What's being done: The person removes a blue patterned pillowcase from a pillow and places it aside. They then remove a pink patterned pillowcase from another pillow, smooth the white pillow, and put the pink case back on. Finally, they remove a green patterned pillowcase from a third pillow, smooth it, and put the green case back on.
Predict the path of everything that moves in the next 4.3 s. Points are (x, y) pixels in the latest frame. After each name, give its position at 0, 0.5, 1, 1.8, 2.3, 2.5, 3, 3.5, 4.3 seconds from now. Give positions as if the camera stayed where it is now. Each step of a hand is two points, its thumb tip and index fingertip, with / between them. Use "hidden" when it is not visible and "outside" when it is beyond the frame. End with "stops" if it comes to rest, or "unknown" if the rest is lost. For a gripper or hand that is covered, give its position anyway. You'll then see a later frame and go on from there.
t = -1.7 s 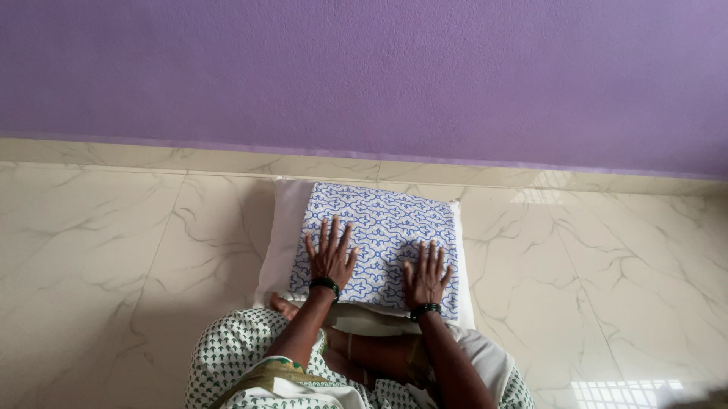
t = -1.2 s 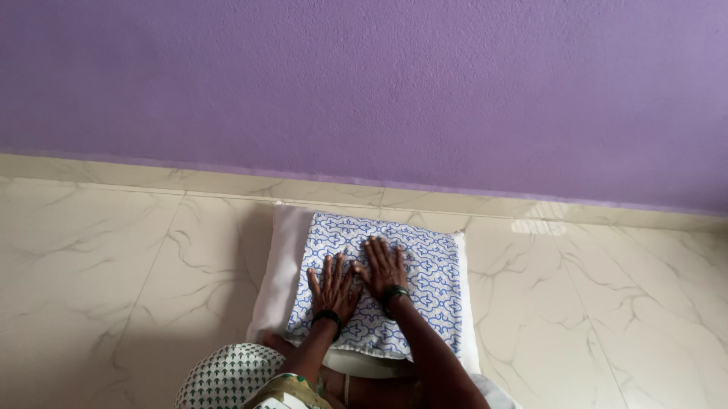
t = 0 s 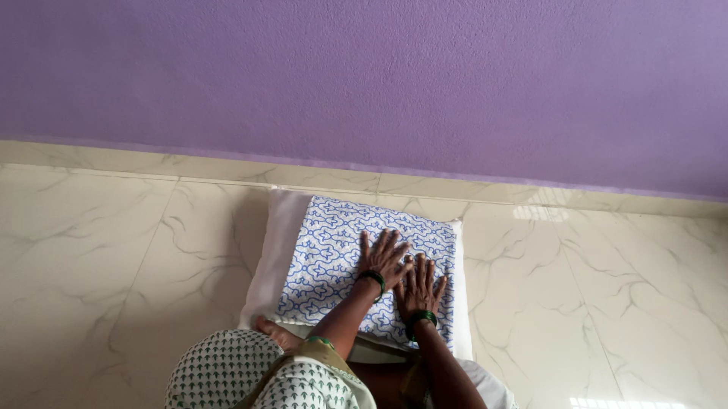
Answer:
left hand: (411, 265)/(407, 239) (306, 242)/(294, 225) (349, 259)/(346, 236) (317, 262)/(301, 241) (295, 253)/(287, 258) (289, 243)/(283, 253) (302, 236)/(298, 217) (305, 229)/(297, 210) (350, 255)/(344, 229)
right hand: (396, 281)/(411, 256) (392, 280)/(407, 258) (397, 278)/(410, 256) (429, 282)/(451, 275) (446, 281)/(451, 285) (464, 278)/(465, 284) (450, 259)/(455, 249) (452, 264)/(463, 251) (441, 262)/(458, 251)

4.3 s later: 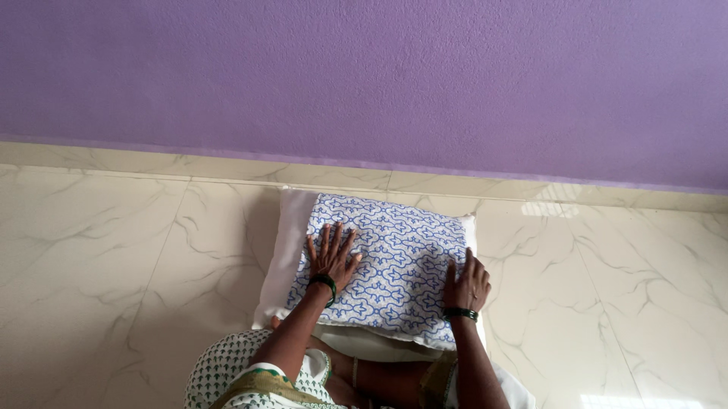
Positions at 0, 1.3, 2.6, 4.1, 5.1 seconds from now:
blue patterned pillowcase: (386, 265) (386, 265) (386, 265) (659, 344) (660, 335)
white pillow: (373, 270) (373, 270) (373, 270) (619, 332) (611, 320)
pink patterned pillowcase: hidden (108, 373) (108, 373) (137, 336) (186, 303)
left hand: (358, 255)/(352, 229) (399, 274)/(393, 248) (294, 263)/(268, 242) (181, 343)/(157, 315) (279, 257)/(284, 241)
right hand: (452, 261)/(468, 250) (423, 265)/(450, 252) (416, 265)/(431, 243) (529, 298)/(566, 284) (417, 299)/(428, 287)

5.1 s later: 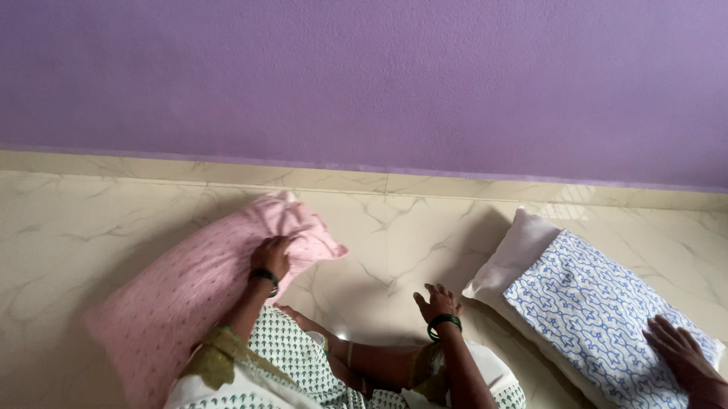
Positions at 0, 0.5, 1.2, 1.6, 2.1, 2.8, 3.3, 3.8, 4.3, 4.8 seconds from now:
pink patterned pillowcase: (199, 295) (329, 260) (327, 261) (327, 262) (330, 250) (330, 240) (344, 242) (339, 242) (335, 240) (341, 249)
white pillow: hidden (334, 262) (333, 265) (333, 267) (337, 255) (336, 243) (348, 244) (346, 246) (343, 248) (349, 254)
left hand: (284, 255)/(288, 241) (363, 310)/(370, 303) (328, 304)/(328, 301) (329, 298)/(324, 299) (330, 283)/(333, 273) (352, 258)/(355, 260) (371, 285)/(368, 268) (363, 281)/(363, 278) (355, 283)/(354, 280) (274, 238)/(264, 234)
right hand: (415, 296)/(427, 285) (430, 282)/(430, 278) (432, 273)/(436, 264) (449, 262)/(440, 272) (428, 275)/(418, 268) (369, 333)/(375, 294) (434, 287)/(455, 281) (385, 312)/(396, 298) (359, 348)/(368, 299) (421, 292)/(445, 291)

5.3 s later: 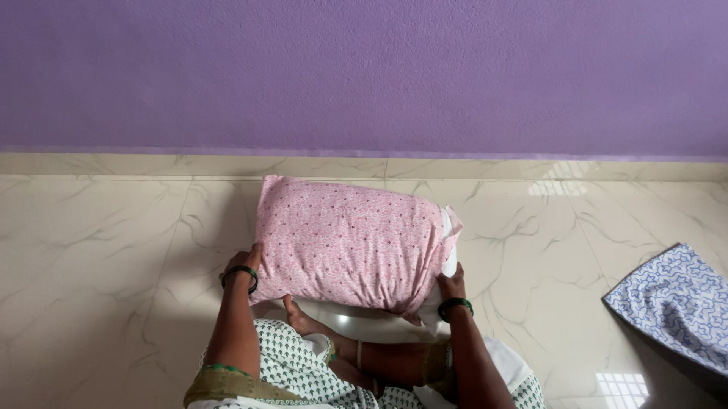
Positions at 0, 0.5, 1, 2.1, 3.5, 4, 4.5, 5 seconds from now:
pink patterned pillowcase: (350, 244) (349, 249) (359, 254) (354, 239) (365, 251) (362, 255) (355, 268) (347, 265)
white pillow: (356, 247) (356, 253) (369, 256) (373, 242) (381, 255) (381, 259) (382, 272) (392, 268)
left hand: (258, 241)/(252, 261) (253, 232)/(232, 226) (224, 222)/(236, 213) (255, 225)/(255, 242) (268, 225)/(264, 238) (265, 216)/(268, 214) (244, 208)/(259, 212) (204, 218)/(223, 236)
right hand: (435, 267)/(457, 257) (439, 265)/(444, 250) (487, 263)/(500, 245) (464, 260)/(466, 269) (490, 265)/(513, 268) (475, 261)/(475, 256) (504, 274)/(500, 259) (515, 252)/(512, 256)

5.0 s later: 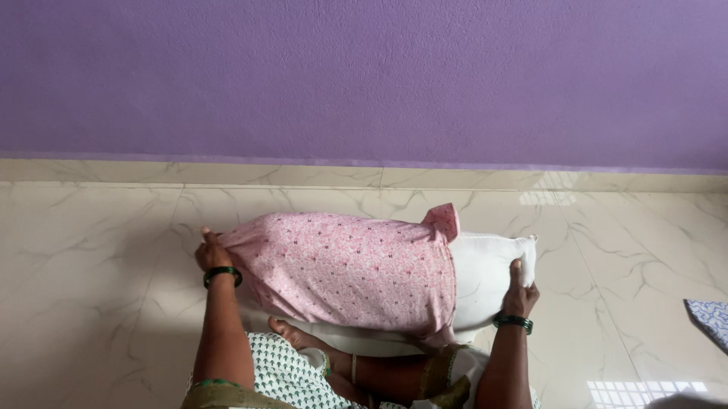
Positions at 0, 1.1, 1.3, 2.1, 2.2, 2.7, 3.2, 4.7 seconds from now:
pink patterned pillowcase: (347, 273) (343, 251) (338, 256) (346, 266) (352, 272) (354, 277) (309, 274) (310, 238)
white pillow: (392, 276) (407, 256) (397, 263) (400, 277) (403, 283) (402, 294) (425, 291) (420, 264)
left hand: (203, 224)/(222, 242) (206, 240)/(218, 246) (229, 233)/(222, 246) (250, 221)/(269, 219) (246, 222)/(263, 223) (253, 211)/(250, 236) (179, 227)/(186, 246) (213, 253)/(216, 245)
right hand: (516, 261)/(513, 265) (531, 289)/(551, 285) (521, 298)/(539, 292) (538, 274)/(516, 266) (545, 279)/(521, 267) (529, 285)/(524, 264) (538, 279)/(546, 273) (530, 288)/(555, 284)

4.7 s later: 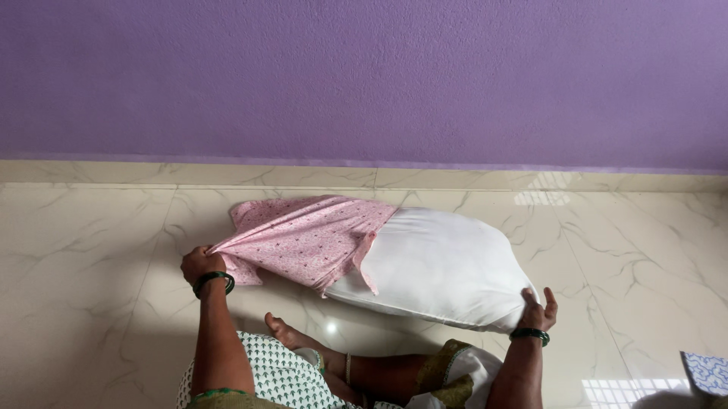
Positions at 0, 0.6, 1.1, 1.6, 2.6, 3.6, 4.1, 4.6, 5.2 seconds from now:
pink patterned pillowcase: (305, 239) (228, 260) (226, 253) stops
white pillow: (415, 264) (410, 286) (388, 275) (390, 279) (392, 274) (385, 254) (388, 263) (392, 274) (394, 279)
left hand: (208, 254)/(210, 246) (223, 249)/(181, 238) (371, 280)/(355, 252) (367, 283)/(356, 255) (310, 254)/(304, 252) (288, 242)/(280, 251) (280, 246)/(275, 260) (335, 258)/(320, 241) (374, 282)/(368, 254)
right hand: (523, 287)/(549, 283) (516, 290)/(524, 300) (461, 274)/(481, 260) (379, 262)/(393, 236) (478, 276)/(475, 275) (487, 266)/(482, 281) (513, 274)/(511, 293) (486, 279)/(496, 290) (365, 262)/(374, 235)

